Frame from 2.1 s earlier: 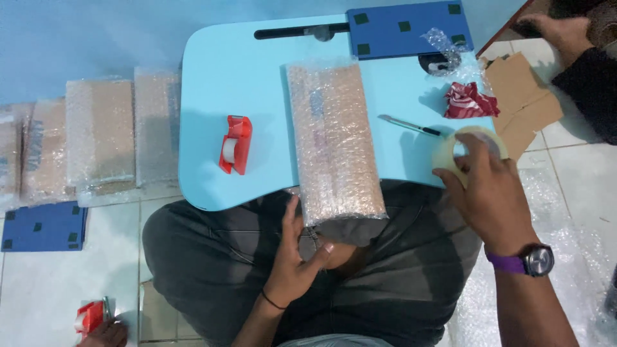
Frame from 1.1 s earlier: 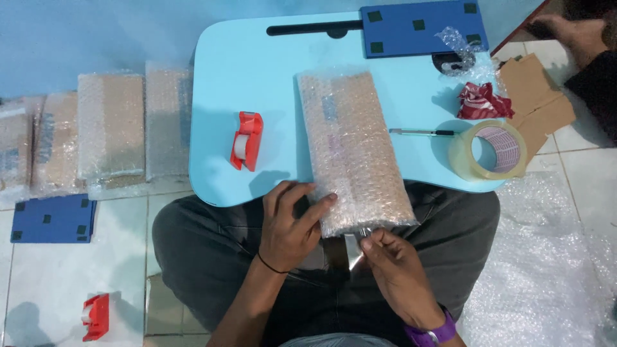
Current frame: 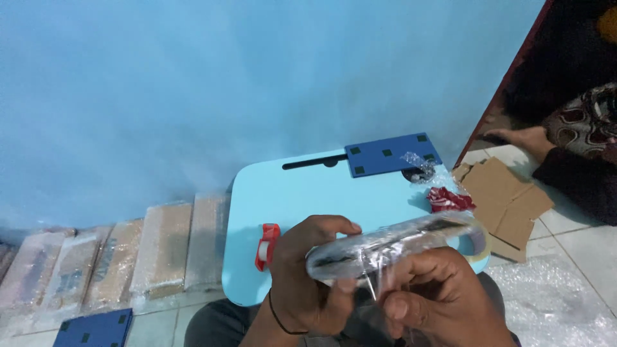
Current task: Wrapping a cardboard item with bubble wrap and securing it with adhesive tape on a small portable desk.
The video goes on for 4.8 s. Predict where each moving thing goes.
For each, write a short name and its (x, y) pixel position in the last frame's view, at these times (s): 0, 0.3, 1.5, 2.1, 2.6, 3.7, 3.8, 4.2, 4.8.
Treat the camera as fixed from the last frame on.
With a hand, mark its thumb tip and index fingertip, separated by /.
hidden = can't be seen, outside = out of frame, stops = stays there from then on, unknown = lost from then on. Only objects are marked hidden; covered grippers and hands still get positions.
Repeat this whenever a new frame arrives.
bubble-wrapped cardboard package: (388, 247) (386, 240) (394, 233) (356, 203) (367, 201) (348, 194) (346, 195) (360, 245) (316, 211)
left hand: (353, 278)/(344, 244) (361, 254)/(347, 243) (327, 252)/(339, 229) (249, 221)/(277, 189) (259, 214)/(288, 184) (307, 185)/(291, 160) (291, 177)/(293, 156) (286, 177)/(296, 174) (217, 161)/(202, 162)
right hand: (388, 305)/(388, 302) (399, 296)/(403, 295) (379, 289)/(382, 301) (409, 261)/(365, 248) (364, 263)/(368, 280) (322, 281)/(331, 204) (316, 279)/(330, 201) (374, 175)/(406, 103) (422, 180)/(390, 166)

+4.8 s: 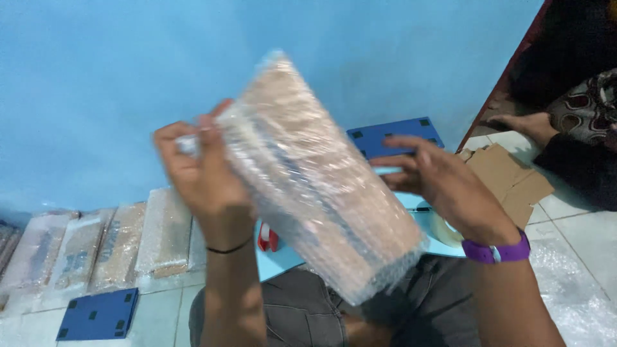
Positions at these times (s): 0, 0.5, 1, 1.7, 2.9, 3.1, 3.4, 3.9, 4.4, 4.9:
bubble-wrapped cardboard package: (313, 183) (275, 189) (350, 263) (354, 334) outside outside (344, 346) outside (335, 336) (341, 340)
left hand: (212, 130)/(196, 132) (157, 211)/(167, 197) (234, 286)/(200, 240) (330, 295)/(341, 278) (323, 304)/(339, 292) (325, 300)/(341, 291) (328, 300)/(343, 290) (326, 296)/(341, 286) (316, 289)/(331, 278) (318, 296)/(334, 281)
right hand: (424, 154)/(392, 141) (411, 269)/(352, 219) (382, 254)/(374, 240) (364, 291)/(356, 281) (379, 304)/(361, 288) (375, 306)/(356, 279) (368, 307)/(359, 299) (370, 323)/(360, 318) (379, 327)/(383, 283) (377, 304)/(380, 312)

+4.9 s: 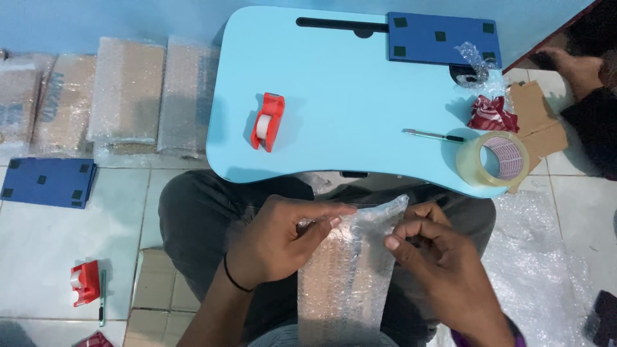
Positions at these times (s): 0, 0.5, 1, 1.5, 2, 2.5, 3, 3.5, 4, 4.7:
bubble-wrapped cardboard package: (345, 274) (347, 277) (345, 280) (345, 280) (339, 268) (337, 273) (342, 277) (339, 281) (346, 290) (299, 232)
left hand: (331, 228)/(353, 213) (332, 234)/(354, 214) (320, 224)/(344, 222) (321, 228)/(343, 220) (301, 205)/(328, 211) (309, 219)/(325, 202) (311, 232)/(331, 217) (282, 226)/(317, 240) (317, 263)/(330, 223) (221, 200)/(227, 186)
right hand: (388, 243)/(388, 250) (393, 269)/(392, 271) (376, 272)/(381, 267) (368, 262)/(400, 266) (403, 233)/(408, 207) (381, 223)/(375, 216) (380, 225)/(378, 189) (386, 245)/(376, 232) (406, 278)/(397, 265) (407, 264)/(361, 253)

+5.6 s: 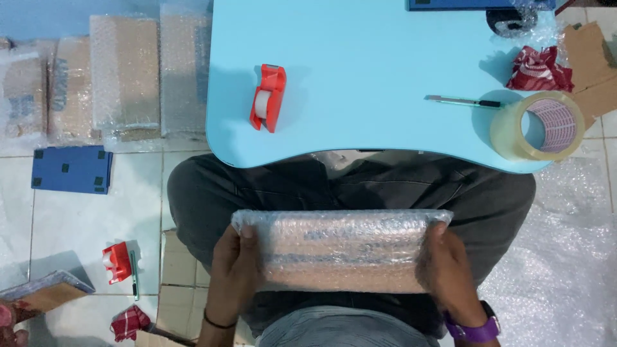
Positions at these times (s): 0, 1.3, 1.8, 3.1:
bubble-wrapped cardboard package: (342, 251) (351, 284) (355, 281) (358, 290)
left hand: (246, 229)/(262, 234) (245, 230)/(293, 223) (284, 254)/(289, 230) (277, 246)/(285, 233)
right hand: (442, 223)/(425, 251) (464, 222)/(410, 237) (438, 243)/(414, 239) (441, 259)/(421, 251)

